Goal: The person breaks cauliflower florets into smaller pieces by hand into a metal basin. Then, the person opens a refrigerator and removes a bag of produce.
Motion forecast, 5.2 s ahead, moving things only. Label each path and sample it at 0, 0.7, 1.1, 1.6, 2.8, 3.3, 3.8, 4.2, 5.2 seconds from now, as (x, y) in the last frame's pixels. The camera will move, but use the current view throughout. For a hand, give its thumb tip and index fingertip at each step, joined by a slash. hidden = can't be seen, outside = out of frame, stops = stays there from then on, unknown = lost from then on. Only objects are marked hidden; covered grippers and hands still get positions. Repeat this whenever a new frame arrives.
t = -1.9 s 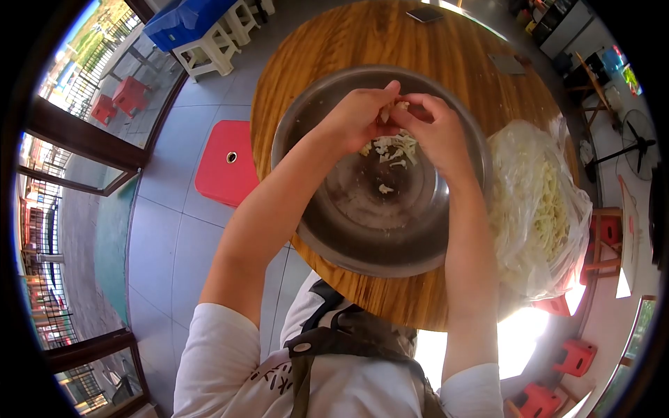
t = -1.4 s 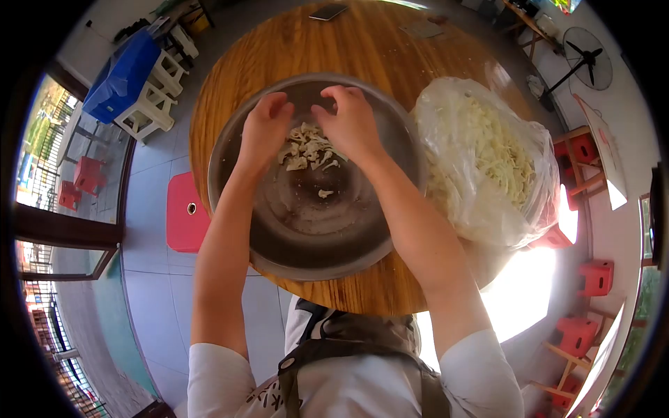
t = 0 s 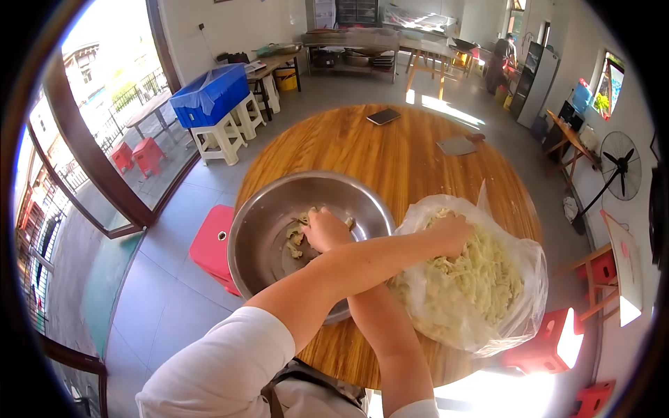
handful of cauliflower florets: (447, 235) (490, 239) (475, 195) (328, 213) (308, 201) (309, 206) (314, 206) (307, 204) (311, 228)
left hand: (455, 247)/(465, 235) (496, 248)/(497, 233) (475, 168)/(482, 185) (331, 189)/(341, 201) (317, 187)/(322, 188) (321, 190)/(324, 191) (320, 186)/(326, 195) (312, 181)/(319, 191) (332, 218)/(334, 220)
right hand: (305, 228)/(314, 222) (324, 230)/(332, 226) (332, 227)/(342, 223) (351, 219)/(356, 220) (348, 190)/(345, 192) (337, 188)/(341, 185) (338, 194)/(339, 188) (330, 192)/(337, 190) (327, 196)/(329, 196)

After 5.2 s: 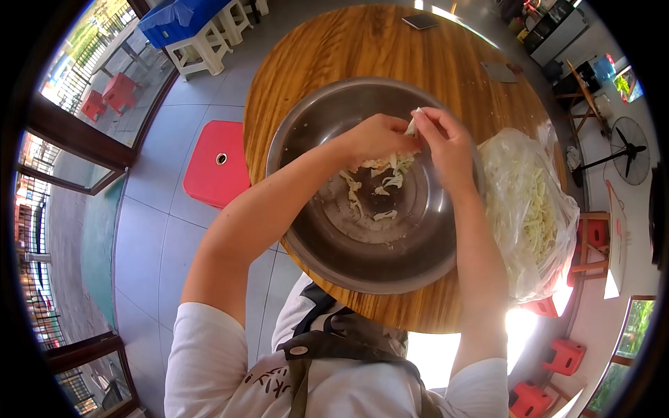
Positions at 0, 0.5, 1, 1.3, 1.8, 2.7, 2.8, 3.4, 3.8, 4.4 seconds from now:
handful of cauliflower florets: (387, 158) (377, 132) (382, 133) (383, 132) (385, 129) (383, 130) (381, 126) (379, 125) (371, 118) (381, 120)
left hand: (420, 147)/(414, 147) (402, 105)/(410, 115) (400, 101)/(412, 119) (401, 110)/(410, 123) (397, 105)/(416, 116) (398, 107)/(410, 113) (395, 103)/(408, 107) (390, 103)/(405, 111) (380, 92)/(396, 102) (381, 91)/(396, 107)
right hand: (419, 117)/(415, 115) (442, 107)/(440, 107) (414, 117)/(417, 113) (433, 111)/(430, 110) (432, 115)/(429, 115) (424, 120)/(424, 112) (439, 113)/(437, 110) (420, 116)/(420, 108) (425, 115)/(427, 116) (416, 124)/(414, 112)

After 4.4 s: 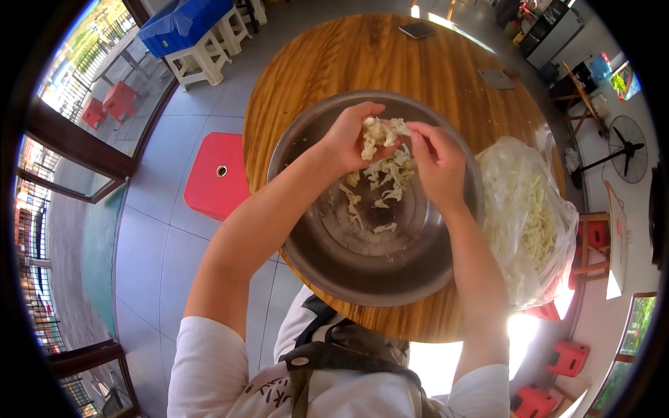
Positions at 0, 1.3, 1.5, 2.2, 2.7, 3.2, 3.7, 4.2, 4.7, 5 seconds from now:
clear plastic bag of cauliflower: (526, 224) (526, 224) (526, 224) (526, 224) (526, 224) (526, 224) (526, 224) (526, 224) (529, 236) (526, 238)
handful of cauliflower florets: (379, 135) (376, 145) (383, 150) (385, 146) (392, 155) (382, 161) (386, 160) (386, 160) hidden hidden
left hand: (379, 105)/(394, 121) (382, 112)/(386, 127) (391, 115)/(398, 134) (390, 120)/(401, 136) (397, 121)/(404, 142) (371, 102)/(388, 124) (366, 91)/(376, 106) (397, 101)/(395, 93) (545, 275)/(548, 260) (504, 302)/(503, 287)
right hand: (414, 138)/(412, 126) (411, 130)/(419, 126) (400, 136)/(401, 127) (437, 125)/(438, 129) (408, 139)/(407, 133) (399, 144)/(406, 122) (410, 142)/(417, 128) (399, 161)/(408, 153) (377, 185)/(372, 167) (375, 232)/(367, 212)

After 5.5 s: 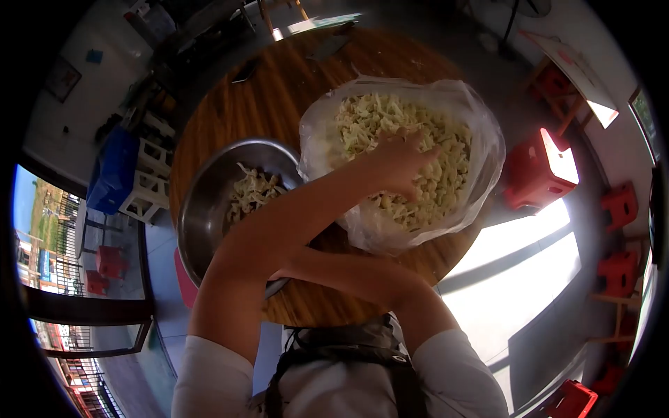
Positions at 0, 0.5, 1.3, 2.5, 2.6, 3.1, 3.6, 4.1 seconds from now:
handful of cauliflower florets: hidden (407, 163) (394, 112) (194, 197) (199, 198) (193, 193) (200, 196) (203, 198)
left hand: (411, 194)/(438, 151) (407, 187)/(427, 156) (389, 83)/(392, 91) (180, 181)/(191, 181) (189, 180)/(196, 181) (175, 179)/(192, 175) (185, 181)/(194, 177) (192, 180)/(200, 179)
right hand: (235, 264)/(226, 255) (240, 267)/(232, 258) (243, 264)/(235, 254) (195, 200)/(196, 185) (202, 203)/(199, 188) (198, 174)/(199, 174) (206, 171)/(213, 167) (214, 169)/(223, 165)

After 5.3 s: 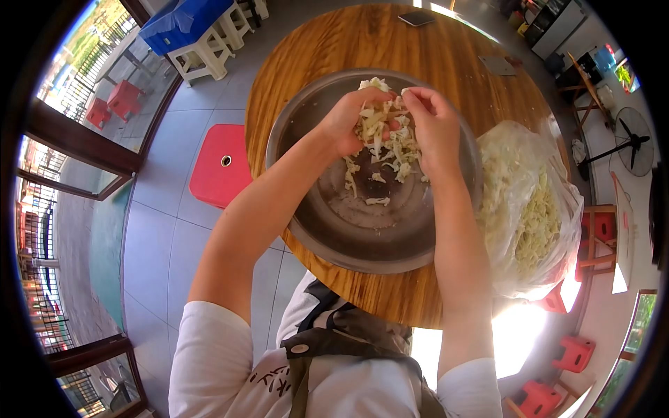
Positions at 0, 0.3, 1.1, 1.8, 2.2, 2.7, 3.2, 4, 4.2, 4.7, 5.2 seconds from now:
handful of cauliflower florets: (376, 115) (366, 112) (387, 104) (374, 108) (378, 113) (376, 116) (374, 115) (370, 113) (381, 102) (385, 114) (378, 118)
left hand: (386, 94)/(395, 99) (372, 85)/(384, 89) (407, 120)/(409, 104) (377, 82)/(397, 93) (384, 88)/(397, 97) (386, 90)/(396, 101) (392, 99)/(396, 97) (385, 93)/(392, 91) (393, 106)/(396, 101) (406, 116)/(409, 111) (391, 97)/(403, 97)
right hand: (409, 94)/(407, 94) (411, 93)/(413, 94) (407, 92)/(407, 84) (422, 92)/(425, 92) (398, 100)/(400, 90) (405, 98)/(403, 91) (431, 89)/(425, 90) (424, 92)/(422, 96) (396, 95)/(406, 89) (405, 95)/(406, 96) (421, 97)/(420, 92)

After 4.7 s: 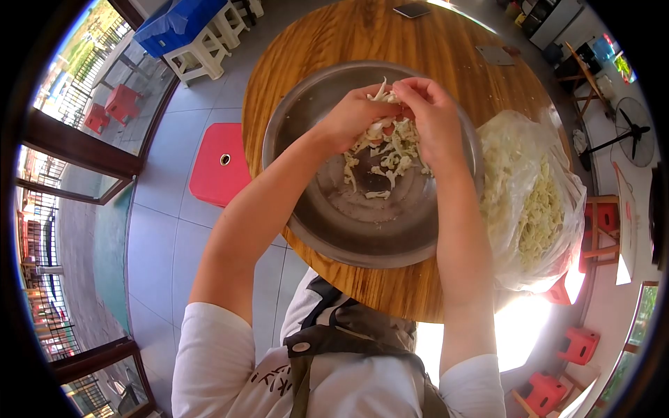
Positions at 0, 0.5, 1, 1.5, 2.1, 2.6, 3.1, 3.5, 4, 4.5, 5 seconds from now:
handful of cauliflower florets: (380, 106) (374, 110) (375, 112) (371, 118) (369, 121) (361, 115) (362, 117) (361, 115) (363, 114) (357, 100) (368, 105)
left hand: (402, 107)/(406, 102) (387, 88)/(399, 88) (395, 96)/(398, 101) (369, 62)/(396, 97) (384, 89)/(392, 107) (365, 82)/(377, 92) (377, 83)/(385, 94) (370, 85)/(382, 90) (367, 78)/(384, 92) (350, 66)/(371, 80) (379, 83)/(384, 92)
right hand: (400, 86)/(402, 87) (417, 88)/(416, 82) (401, 85)/(403, 77) (421, 81)/(425, 82) (412, 85)/(410, 84) (382, 100)/(381, 94) (386, 94)/(386, 94) (388, 93)/(393, 92) (402, 89)/(410, 90) (376, 106)/(374, 91) (395, 92)/(394, 90)

